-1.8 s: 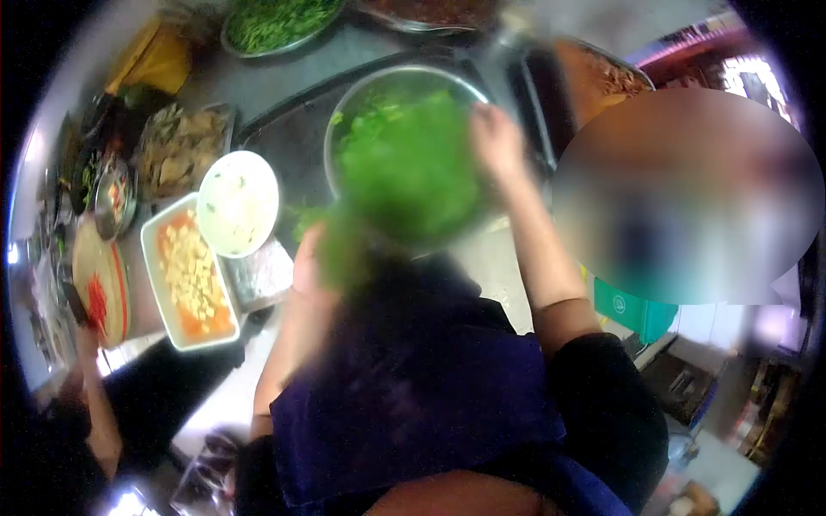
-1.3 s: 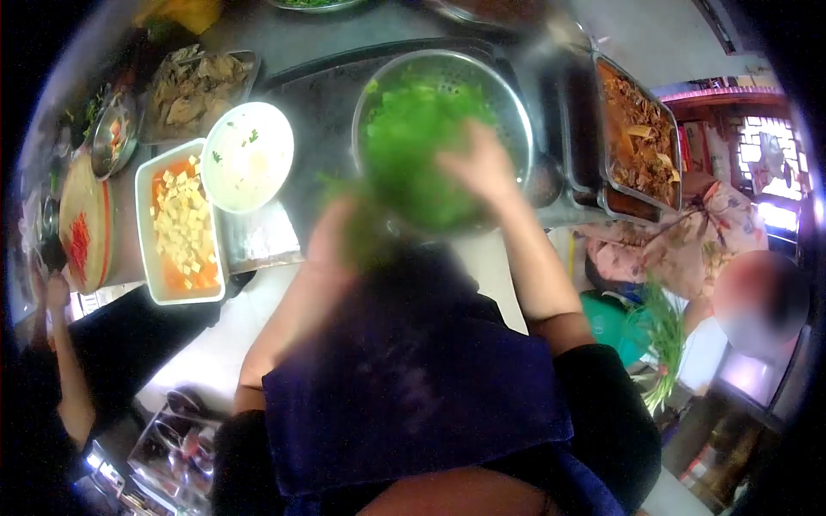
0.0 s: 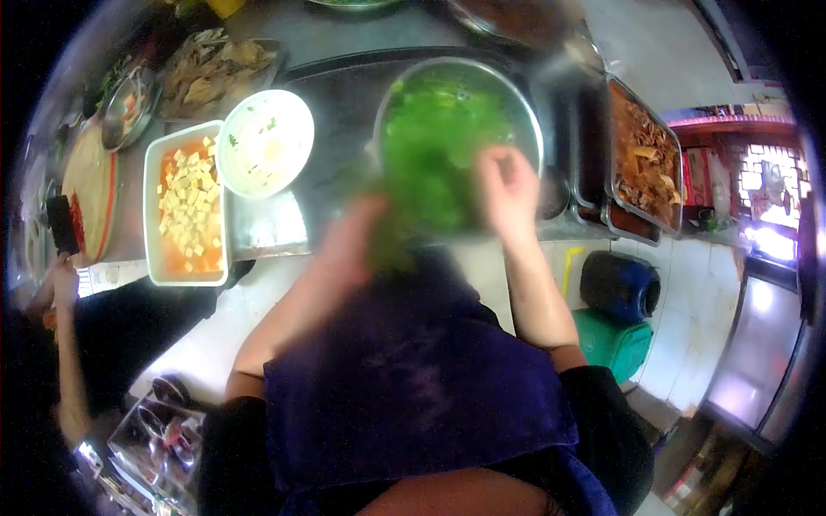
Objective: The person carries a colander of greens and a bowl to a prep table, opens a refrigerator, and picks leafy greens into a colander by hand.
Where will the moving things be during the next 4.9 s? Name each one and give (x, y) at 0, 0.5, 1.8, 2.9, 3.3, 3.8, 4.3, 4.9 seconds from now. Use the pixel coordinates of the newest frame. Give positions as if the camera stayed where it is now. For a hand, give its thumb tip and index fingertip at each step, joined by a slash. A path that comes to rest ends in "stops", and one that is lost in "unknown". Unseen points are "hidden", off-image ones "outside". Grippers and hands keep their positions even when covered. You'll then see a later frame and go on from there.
small bunch of picked leafy sprigs: (388, 232) (404, 233) (409, 219) (451, 255) (456, 249) (462, 250) (511, 235) (487, 238)
left hand: (381, 193)/(399, 199) (400, 199)/(422, 197) (403, 183)/(399, 157) (429, 232)/(439, 217) (436, 228)/(448, 211) (443, 223)/(449, 211) (508, 197)/(491, 181) (477, 204)/(467, 190)
right hand: (479, 163)/(479, 158) (438, 195)/(437, 175) (421, 150)/(419, 150) (474, 223)/(466, 221) (495, 157)/(492, 153) (504, 147)/(501, 139) (531, 189)/(521, 193) (545, 205)/(541, 184)

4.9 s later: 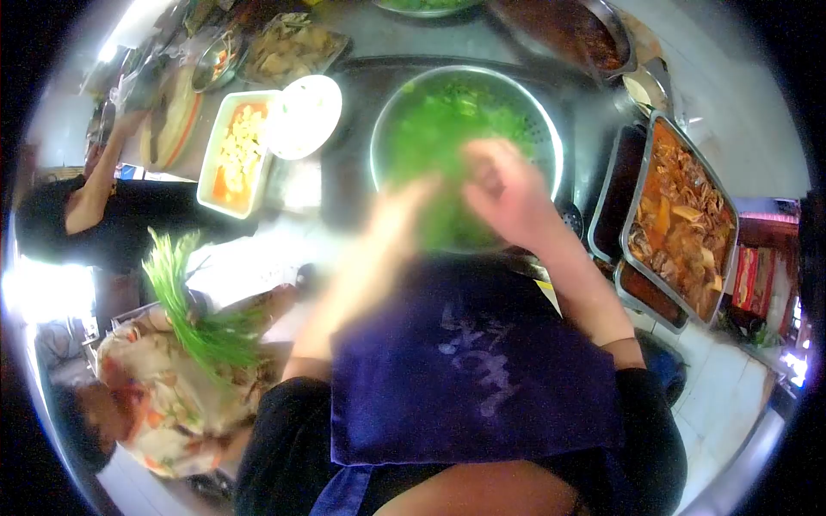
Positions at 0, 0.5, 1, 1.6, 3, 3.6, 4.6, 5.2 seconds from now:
small bunch of picked leafy sprigs: (440, 222) (435, 228) (371, 211) (373, 211) (316, 218) (314, 217) (326, 203) (329, 201)
left hand: (431, 184)/(434, 173) (431, 191)/(441, 184) (356, 177)/(365, 176) (368, 176)/(381, 178) (302, 183)/(320, 187) (304, 174)/(317, 180) (314, 158)/(328, 168) (318, 158)/(345, 155)
right hand: (470, 183)/(463, 158) (480, 154)/(479, 168) (512, 140)/(518, 121) (467, 174)/(472, 171) (446, 164)/(441, 137) (476, 174)/(497, 134) (771, 321)/(780, 312) (757, 337)/(757, 339)

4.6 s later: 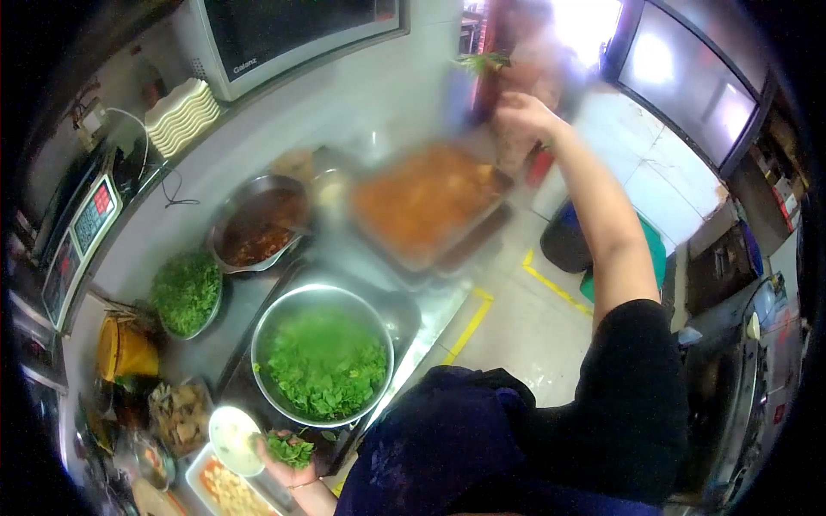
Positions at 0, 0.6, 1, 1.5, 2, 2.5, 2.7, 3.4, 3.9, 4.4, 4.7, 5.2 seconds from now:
small bunch of picked leafy sprigs: (290, 450) (290, 447) (275, 435) (288, 392) (281, 388) (254, 423) (254, 438) (258, 471) outside outside outside outside
bunch of spring onions: hidden hidden hidden hidden (591, 239) (605, 231) (613, 202) (512, 36) (67, 429) (170, 498) (186, 514) outside
left hand: (257, 437)/(269, 435) (257, 435)/(266, 420) (285, 423)/(254, 420) (268, 374)/(273, 363) (258, 361)/(271, 363) (230, 404)/(241, 402) (226, 421)/(236, 417) (224, 459)/(234, 455) outside outside outside outside
right hand: (499, 112)/(500, 97) (529, 118)/(534, 116) (574, 131)/(577, 130) (570, 202)/(576, 191) (587, 252)/(594, 243) (612, 241)/(617, 229) (627, 218)/(634, 206) (558, 76)/(548, 49) (85, 455)/(77, 447) (180, 509)/(184, 504) outside (261, 490)/(246, 485)

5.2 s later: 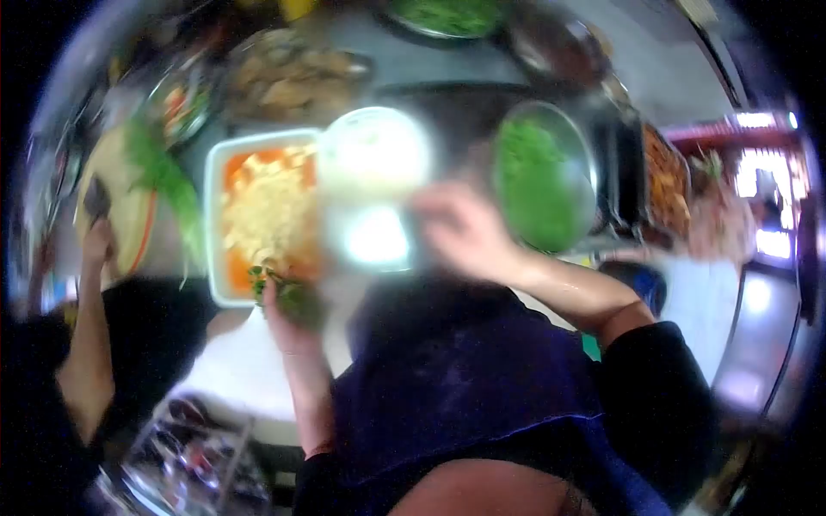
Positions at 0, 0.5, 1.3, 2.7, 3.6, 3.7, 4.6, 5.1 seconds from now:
small bunch of picked leafy sprigs: (290, 297) (501, 240) (529, 249) (541, 244) (533, 250) (535, 251) (528, 249) (527, 250)
large handful of loose leafy greens: hidden hidden hidden hidden hidden hidden (565, 182) (609, 152)
left hand: (266, 277)/(280, 267) (483, 206)/(494, 208) (514, 214)/(521, 218) (535, 202)/(547, 207) (530, 219)/(535, 214) (534, 219)/(533, 210) (517, 215)/(527, 219) (521, 216)/(531, 216)
right hand: (427, 221)/(418, 199) (529, 199)/(531, 171) (532, 153)/(534, 155) (579, 198)/(583, 162) (566, 177)/(563, 177) (566, 203)/(564, 203) (573, 189)/(575, 162) (614, 163)/(595, 157)

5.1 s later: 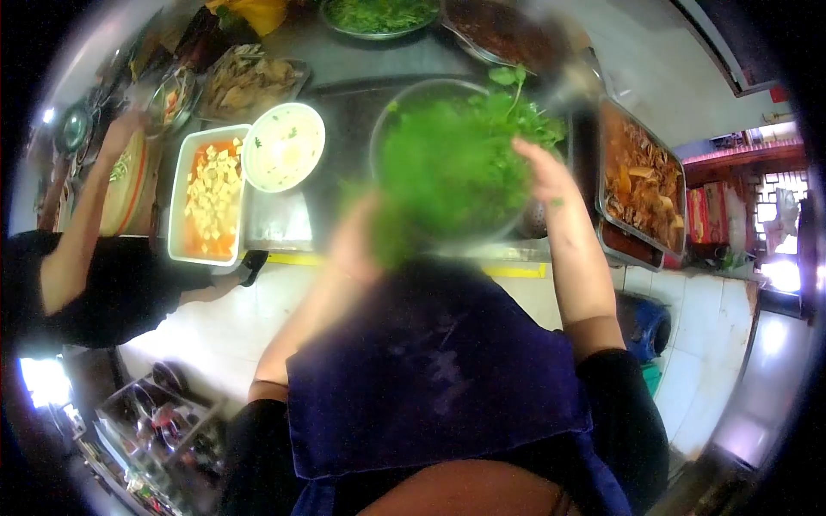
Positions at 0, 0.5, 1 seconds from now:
right hand: (516, 136)/(501, 135) (532, 145)/(505, 131) (528, 137)/(510, 127)

